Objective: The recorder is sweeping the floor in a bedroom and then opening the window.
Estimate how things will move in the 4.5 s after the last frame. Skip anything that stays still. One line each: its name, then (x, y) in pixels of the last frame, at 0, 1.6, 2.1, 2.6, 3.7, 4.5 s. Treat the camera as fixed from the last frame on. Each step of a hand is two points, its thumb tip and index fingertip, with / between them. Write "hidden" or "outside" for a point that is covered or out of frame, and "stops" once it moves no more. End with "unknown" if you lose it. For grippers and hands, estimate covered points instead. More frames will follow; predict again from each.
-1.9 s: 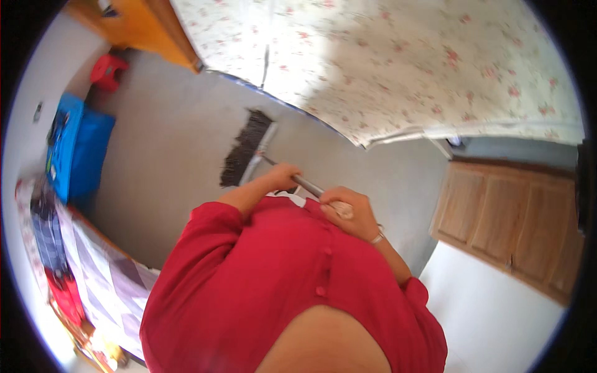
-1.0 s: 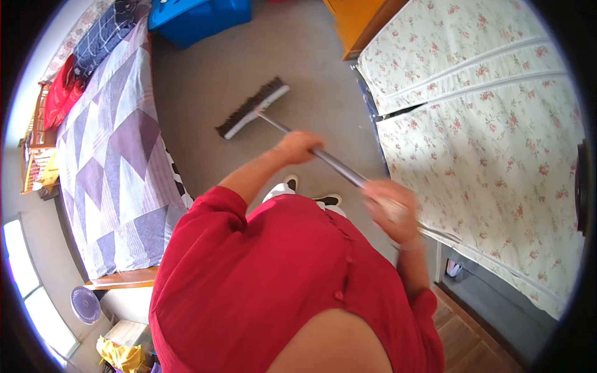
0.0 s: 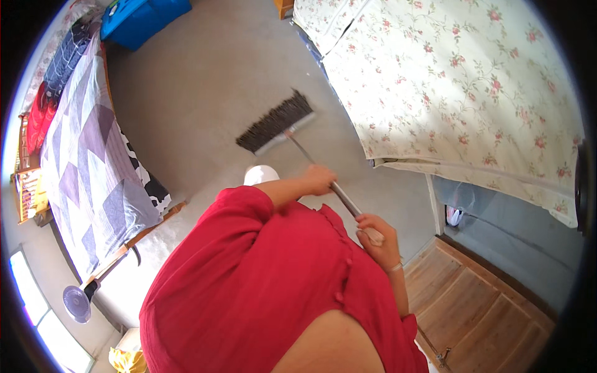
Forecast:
metal-handled broom with dark bristles: (290, 136) (218, 200) (342, 252) (276, 323) (304, 280) (382, 325)
crumpled white tissue: hidden hidden hidden outside hidden (436, 362)
left hand: (331, 191)/(331, 183) (270, 217)/(268, 208) (377, 258)/(375, 249) (365, 317)/(356, 311) (330, 274)/(332, 267) (422, 310)/(419, 305)
right hand: (359, 232)/(360, 225) (296, 266)/(294, 261) (397, 304)/(398, 300) outside (369, 314)/(369, 312) (435, 360)/(439, 358)

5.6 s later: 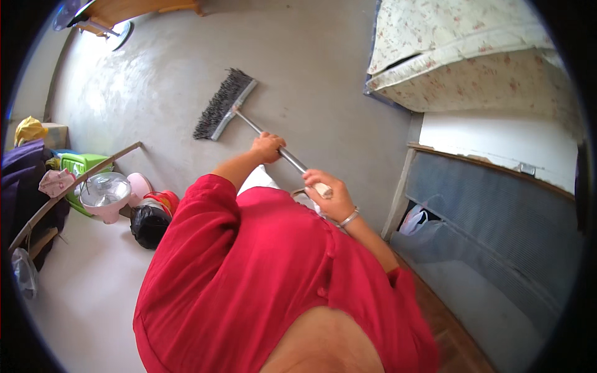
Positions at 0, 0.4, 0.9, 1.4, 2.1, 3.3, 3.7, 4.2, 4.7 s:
metal-handled broom with dark bristles: (238, 113) (353, 168) (391, 172) (247, 8) (232, 22) (420, 155) (426, 155) (424, 168) (421, 210)
crumpled white tissue: (413, 257) (412, 266) (487, 292) (470, 106) (300, 63) (439, 242) (442, 248) (445, 256) (478, 273)
left hand: (279, 155)/(283, 146) (374, 208)/(375, 199) (437, 217)/(434, 208) (356, 53)/(350, 45) (282, 57)/(280, 42) (412, 198)/(419, 188) (409, 197)/(413, 192) (410, 205)/(415, 199) (441, 228)/(439, 219)
right hand: (309, 189)/(310, 185) (408, 245)/(411, 242) (491, 279)/(498, 271) (470, 83)/(479, 77) (292, 51)/(293, 45) (445, 227)/(447, 225) (446, 227)/(450, 224) (447, 243)/(450, 239) (481, 259)/(483, 253)

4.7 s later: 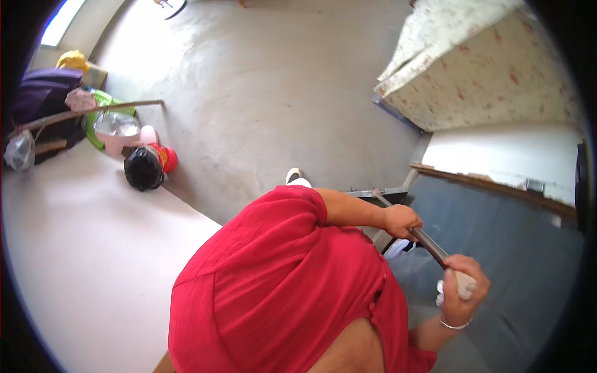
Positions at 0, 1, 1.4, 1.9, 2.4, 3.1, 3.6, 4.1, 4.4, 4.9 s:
metal-handled broom with dark bristles: (380, 197) (172, 169) (218, 186) (306, 180) (385, 177) (177, 64) (187, 82) (289, 108) (357, 168) (409, 243)
crumpled white tissue: (440, 293) hidden hidden hidden (487, 255) (312, 55) hidden hidden hidden (300, 358)
left hand: (412, 240)/(412, 229) (230, 177)/(227, 173) (275, 198)/(273, 193) (368, 200)/(365, 193) (439, 204)/(432, 192) (267, 66)/(260, 63) (230, 105)/(227, 96) (296, 149)/(305, 145) (338, 188)/(344, 189) (332, 254)/(340, 254)
right hand: (447, 271)/(453, 262) (237, 199)/(229, 194) (295, 218)/(288, 213) (411, 228)/(409, 221) (484, 239)/(487, 230) (304, 38)/(302, 29) (223, 96)/(221, 93) (314, 174)/(316, 167) (350, 250)/(356, 248) (310, 354)/(307, 357)

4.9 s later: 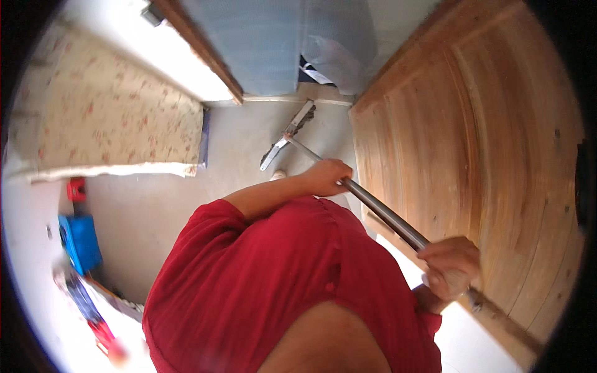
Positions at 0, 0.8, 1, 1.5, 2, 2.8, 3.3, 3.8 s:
metal-handled broom with dark bristles: (291, 140) (339, 201) (331, 171) (306, 101) (300, 135) (315, 236) (329, 334) (351, 319)
crumpled white tissue: (428, 279) (370, 290) (359, 292) (335, 294) (304, 341) outside outside outside
left hand: (345, 190)/(342, 181) (338, 259)/(339, 253) (330, 230)/(332, 223) (315, 187)/(316, 179) (292, 199)/(296, 193) (275, 294)/(283, 286) (281, 334)/(284, 336) (350, 337)/(353, 333)
right hand: (423, 270)/(432, 261) (373, 320)/(372, 314) (364, 300)/(362, 292) (345, 290)/(347, 279) (293, 272)/(295, 262) outside outside outside

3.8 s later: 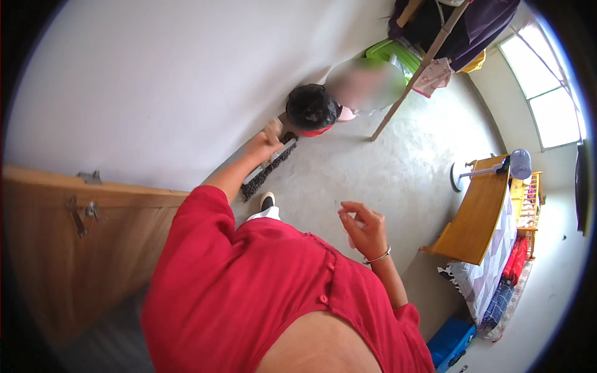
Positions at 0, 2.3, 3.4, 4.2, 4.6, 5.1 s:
metal-handled broom with dark bristles: (267, 162) (264, 150) stops
small bin with black liner: (312, 107) (324, 110) (313, 115) (318, 103) stops
thin bent wire: hidden hidden (313, 131) (267, 190) (242, 180) (214, 218)
crumpled white tissue: (353, 239) (361, 137) (343, 146) (335, 135) (344, 138) (286, 178)
left hand: (283, 148)/(277, 146) (219, 55)/(215, 39) (290, 118)/(291, 115) (253, 194)/(256, 198) (244, 197)/(249, 199) (225, 218)/(227, 214)
right hand: (343, 217)/(346, 205) (349, 125)/(354, 123) (334, 134)/(338, 134) (335, 122)/(336, 126) (340, 127)/(339, 131) (267, 176)/(262, 168)

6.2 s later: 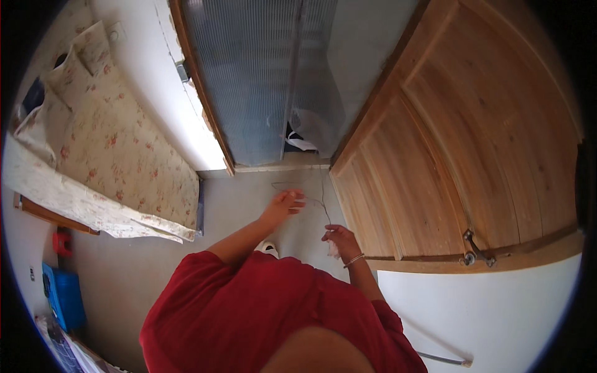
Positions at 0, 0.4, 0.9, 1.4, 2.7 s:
thin bent wire: (321, 202) (332, 182) (317, 145) hidden hidden
crumpled white tissue: (333, 248) (352, 211) (331, 157) (302, 116) hidden
left hand: (295, 194)/(302, 194) (293, 146)/(295, 146) (301, 71)/(298, 71) (271, 56)/(268, 51) (272, 120)/(269, 119)
right hand: (327, 235)/(326, 229) (348, 194)/(346, 193) (323, 146)/(321, 146) (297, 107)/(292, 102) (319, 116)/(315, 117)

